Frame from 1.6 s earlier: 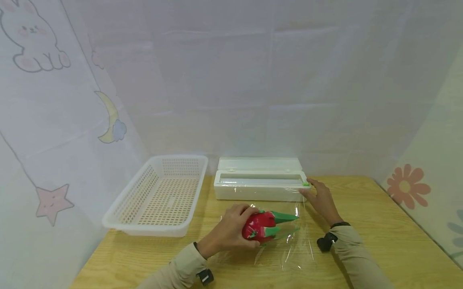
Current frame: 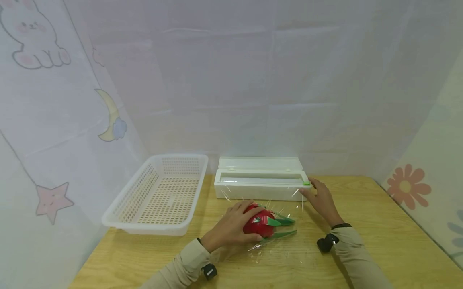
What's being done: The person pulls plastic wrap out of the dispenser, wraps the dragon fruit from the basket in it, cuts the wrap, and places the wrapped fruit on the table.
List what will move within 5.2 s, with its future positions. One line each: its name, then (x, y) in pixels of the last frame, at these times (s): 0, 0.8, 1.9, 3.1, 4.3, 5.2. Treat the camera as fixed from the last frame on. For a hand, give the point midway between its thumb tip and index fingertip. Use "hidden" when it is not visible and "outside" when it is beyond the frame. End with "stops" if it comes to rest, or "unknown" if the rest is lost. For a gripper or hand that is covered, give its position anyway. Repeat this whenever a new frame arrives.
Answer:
left hand: (268, 224) (238, 234) (237, 253) (234, 267) (222, 259) (228, 243)
right hand: (311, 184) (314, 220) (305, 261) (300, 278) (305, 264) (304, 256)

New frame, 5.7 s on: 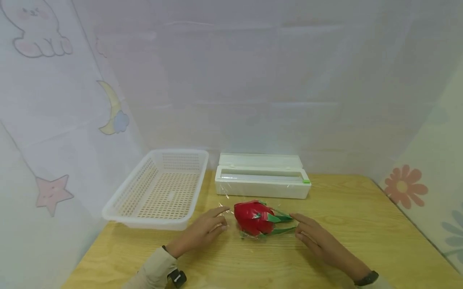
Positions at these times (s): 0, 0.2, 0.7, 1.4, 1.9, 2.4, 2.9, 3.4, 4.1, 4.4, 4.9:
red and green dragon fruit: (256, 218) (256, 218) (256, 218) (257, 214) (256, 217) (257, 218) (258, 217) (258, 213) (257, 208) (257, 206) (258, 200)
clear plastic wrap sheet: (260, 219) (261, 219) (260, 218) (260, 214) (258, 216) (258, 216) (260, 215) (260, 212) (259, 208) (259, 206) (260, 200)
left hand: (229, 231) (233, 227) (240, 211) (241, 209) (240, 210) (241, 209) (244, 217) (245, 218) (247, 214) (250, 213) (252, 204)
right hand: (301, 236) (296, 219) (296, 220) (286, 209) (280, 210) (282, 216) (285, 217) (280, 219) (279, 213) (281, 212) (285, 204)

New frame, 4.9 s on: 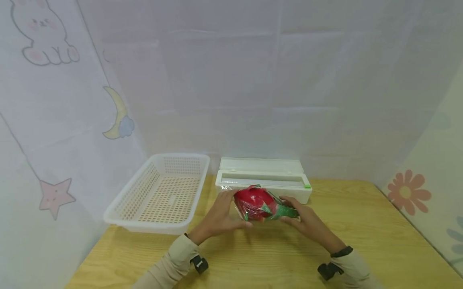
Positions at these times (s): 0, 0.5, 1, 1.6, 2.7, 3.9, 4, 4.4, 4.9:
red and green dragon fruit: (258, 204) (258, 194) (258, 185) (259, 173) (261, 160) (265, 160) stops
clear plastic wrap sheet: (260, 204) (261, 195) (261, 186) (262, 174) (263, 163) (265, 163) (266, 163) (264, 163) (262, 165)
left hand: (253, 208) (250, 197) (249, 188) (249, 174) (252, 160) (241, 155) (235, 158) (239, 172) (229, 160)
right hand: (286, 209) (287, 199) (288, 191) (289, 180) (292, 167) (299, 164) stops

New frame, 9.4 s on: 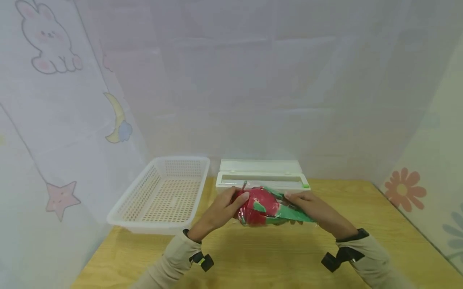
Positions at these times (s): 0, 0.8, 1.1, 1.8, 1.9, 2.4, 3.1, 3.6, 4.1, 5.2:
red and green dragon fruit: (262, 206) (259, 216) (257, 213) (257, 208) (257, 207) (257, 206) (262, 209) (265, 219) (264, 219) (263, 210)
clear plastic wrap sheet: (266, 206) (267, 215) (264, 212) (264, 209) (264, 207) (263, 206) (264, 208) (264, 218) (263, 218) (263, 209)
left hand: (253, 198) (247, 210) (249, 204) (248, 202) (248, 202) (250, 198) (249, 200) (252, 205) (252, 205) (265, 209)
right hand: (289, 203) (278, 211) (284, 205) unknown

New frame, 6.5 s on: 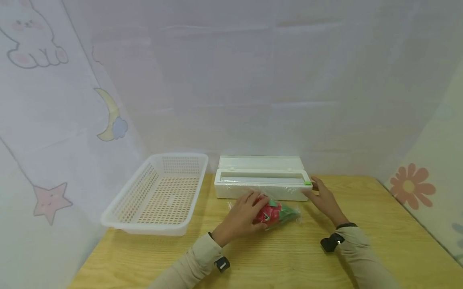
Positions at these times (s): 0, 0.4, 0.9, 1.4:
left hand: (274, 214) (277, 227) (286, 206) (300, 177)

